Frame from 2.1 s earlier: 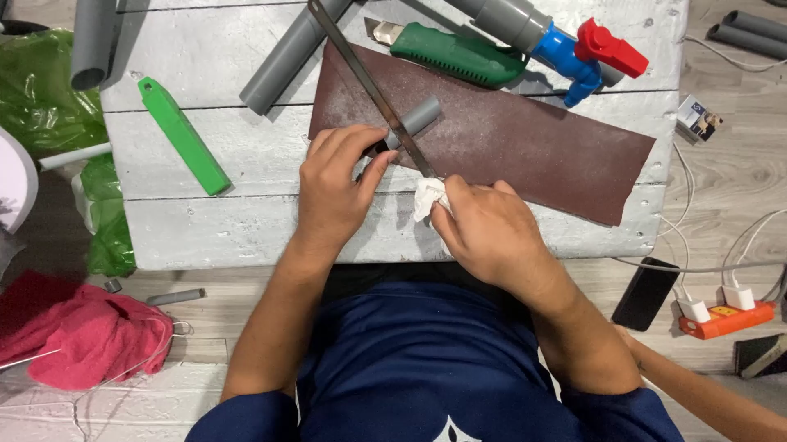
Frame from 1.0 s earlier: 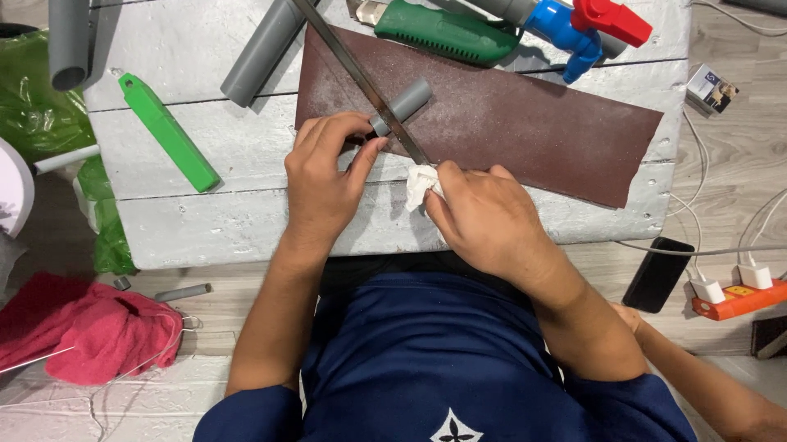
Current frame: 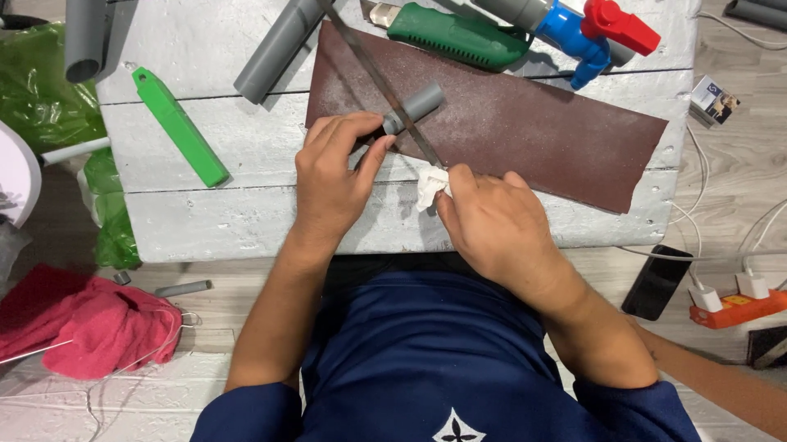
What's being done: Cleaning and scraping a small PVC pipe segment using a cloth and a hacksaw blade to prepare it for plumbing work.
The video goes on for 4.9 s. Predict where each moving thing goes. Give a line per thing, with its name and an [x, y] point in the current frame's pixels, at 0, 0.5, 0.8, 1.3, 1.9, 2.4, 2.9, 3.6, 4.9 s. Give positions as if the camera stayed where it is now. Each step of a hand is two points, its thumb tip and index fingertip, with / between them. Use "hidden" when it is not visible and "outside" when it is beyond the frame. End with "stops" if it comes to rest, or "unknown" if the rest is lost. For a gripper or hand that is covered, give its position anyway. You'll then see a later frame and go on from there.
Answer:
hacksaw blade: [389, 95] [372, 84] [369, 78] [378, 83] [382, 83] [378, 88] [375, 92] [374, 100] [382, 141]
crumpled white cloth: [432, 185] [415, 168] [406, 158] [411, 167] [426, 169] [424, 171] [441, 169] [445, 180] [395, 66]
left hand: [393, 134]/[380, 126] [391, 135]/[381, 127] [393, 133]/[381, 129] [392, 135]/[380, 133] [388, 136]/[378, 135] [388, 138]/[378, 135] [412, 180]/[409, 162] [417, 166]/[425, 146] [401, 75]/[378, 15]
right hand: [439, 194]/[456, 199] [425, 177]/[442, 183] [420, 167]/[436, 173] [425, 177]/[444, 178] [423, 181]/[454, 162] [425, 178]/[448, 172] [432, 178]/[452, 155] [432, 189]/[450, 171] [446, 123]/[443, 81]

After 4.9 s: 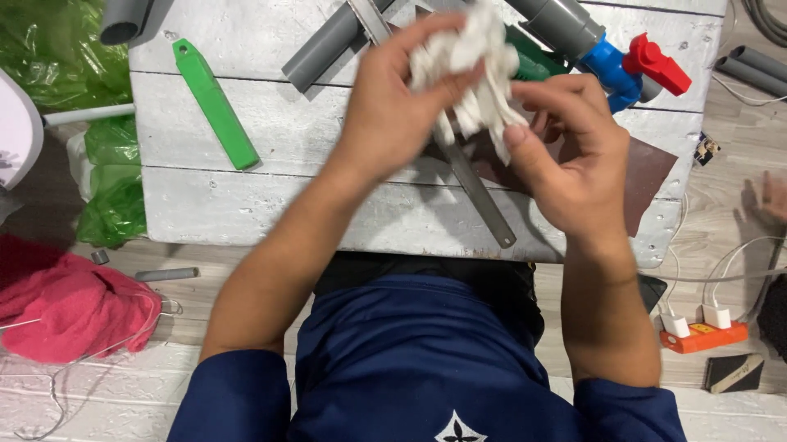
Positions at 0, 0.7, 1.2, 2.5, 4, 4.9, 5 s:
hacksaw blade: [443, 141] [422, 115] [593, 74] [510, 17] outside [426, 6] [411, 14]
crumpled white cloth: [472, 71] [375, 37] [397, 81] [473, 103] [462, 64] [475, 96] [466, 103]
left hand: [477, 81]/[468, 21] [382, 31]/outside [407, 88]/[434, 32] [470, 129]/[492, 95] [466, 82]/[470, 28] [468, 110]/[475, 84] [461, 106]/[475, 90]
right hand: [510, 132]/[515, 93] [468, 178]/[475, 121] [565, 174]/[594, 122] [494, 54]/[513, 33] [474, 89]/[494, 53] [434, 136]/[483, 68] [427, 143]/[453, 84]

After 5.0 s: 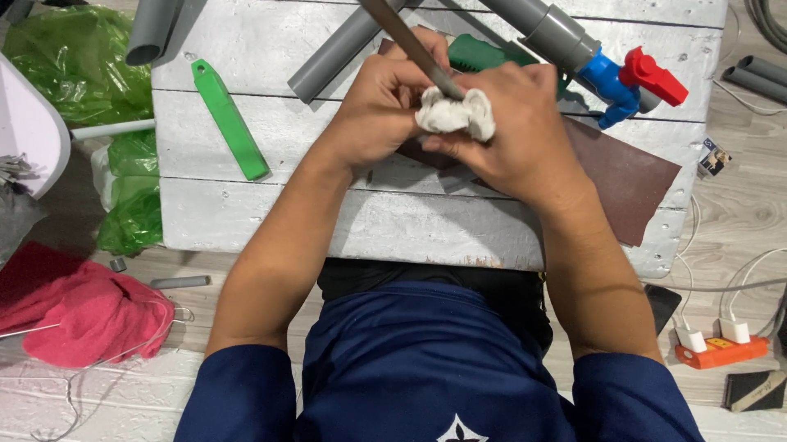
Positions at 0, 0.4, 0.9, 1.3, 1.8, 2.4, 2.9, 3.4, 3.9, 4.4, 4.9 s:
hacksaw blade: [400, 34] [398, 45] [400, 54] [412, 56] [505, 24] [459, 16] [456, 21] [458, 21] [455, 18] [468, 13] [441, 21]
crumpled white cloth: [455, 114] [454, 129] [461, 159] [463, 171] [494, 83] [457, 72] [471, 74] [473, 72] [470, 69] [455, 72] [466, 77]
left hand: [451, 118]/[461, 102] [452, 149]/[470, 121] [411, 160]/[485, 112] [446, 174]/[459, 172] [463, 105]/[448, 76] [456, 79]/[464, 47] [454, 76]/[458, 39] [451, 75]/[455, 33] [450, 79]/[455, 35] [451, 88]/[459, 39] [436, 77]/[440, 37]
right hand: [419, 152]/[442, 97] [450, 153]/[438, 122] [453, 181]/[434, 176] [455, 201]/[431, 190] [481, 106]/[490, 92] [441, 122]/[468, 42] [495, 97]/[490, 44] [496, 83]/[501, 55] [487, 87]/[490, 67] [469, 95]/[475, 78] [503, 82]/[507, 66]

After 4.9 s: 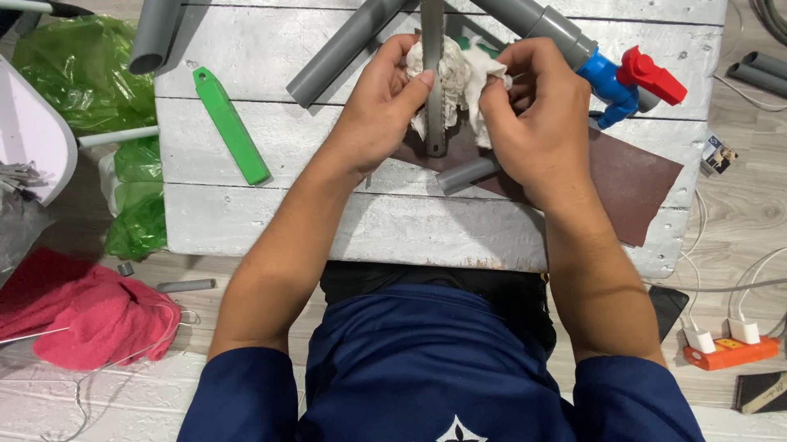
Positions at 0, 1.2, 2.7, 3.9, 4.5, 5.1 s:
hacksaw blade: [432, 25] [431, 22] [417, 38] [416, 120] stops
crumpled white cloth: [457, 79] [432, 73] [428, 79] stops
black smartphone: [667, 308] [667, 308] [667, 308] [631, 311] [639, 316] [640, 318]
right hand: [493, 83]/[496, 67] [444, 110]/[439, 75] unknown

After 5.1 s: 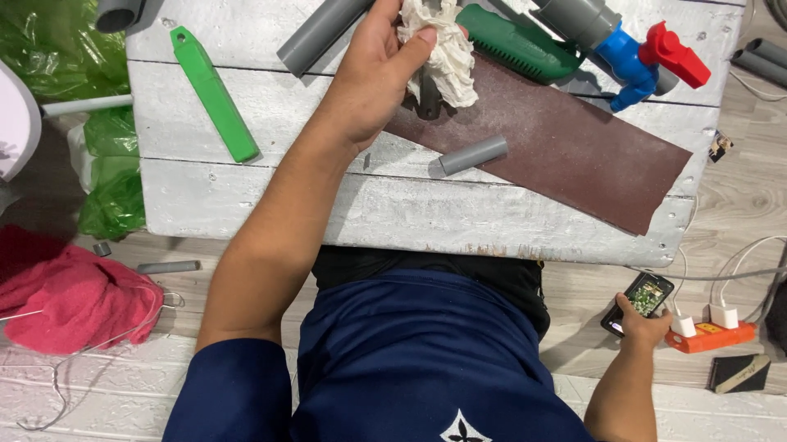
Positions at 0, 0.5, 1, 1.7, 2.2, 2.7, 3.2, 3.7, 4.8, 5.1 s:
hacksaw blade: [428, 92] [426, 94] [426, 94] [427, 95] [434, 94] [439, 93] [443, 94] stops
crumpled white cloth: [443, 52] [442, 55] [442, 57] [442, 55] [452, 53] [457, 52] [461, 56] stops
black smartphone: [637, 304] [636, 305] [638, 306] [649, 308] [648, 308] [651, 297] [650, 299] [656, 296] [655, 274] [652, 275]
left hand: [430, 38]/outside [432, 41]/outside [432, 42]/outside [431, 40]/outside [437, 37]/[443, 3] [444, 31]/[453, 4] [446, 32]/[457, 6] [443, 33]/[450, 5] [447, 34]/[456, 1] [448, 32]/[456, 3]
right hand: [621, 298]/[662, 311] [621, 297]/[661, 312] [624, 297]/[664, 311] [645, 306]/[653, 324] [768, 308]/[769, 307] [630, 304]/[650, 312] [621, 302]/[658, 316] [617, 297]/[659, 318] [610, 282]/[668, 285] [607, 284]/[664, 286]

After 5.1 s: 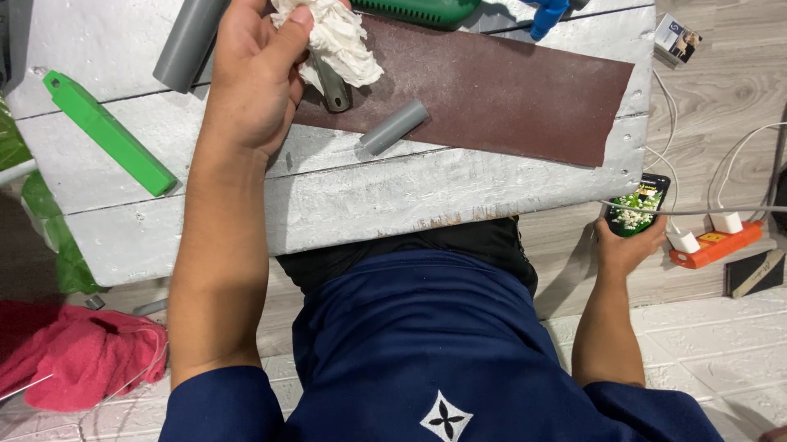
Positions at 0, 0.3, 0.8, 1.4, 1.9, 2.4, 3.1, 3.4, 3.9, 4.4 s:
hacksaw blade: [331, 83] [330, 85] [331, 84] outside outside outside outside outside outside outside
crumpled white cloth: [336, 41] [334, 38] [332, 35] [342, 37] [329, 36] [329, 29] [322, 0] [314, 10] [301, 44] [310, 58]
black smartphone: [637, 206] [638, 207] [634, 213] [628, 241] stops
left hand: [303, 15]/outside [304, 14]/outside [301, 14]/outside [316, 26]/outside [313, 45]/outside [320, 46]/outside [342, 42]/outside [332, 34]/outside [300, 45]/[336, 3] [303, 57]/[306, 1]
right hand: [602, 223]/[660, 212] [603, 223]/[661, 213] [600, 228]/[656, 215] [588, 269]/[590, 272] [314, 110]/outside [323, 67]/[323, 32] [344, 57]/outside [328, 67]/outside [321, 55]/[309, 13] [324, 70]/[308, 38]

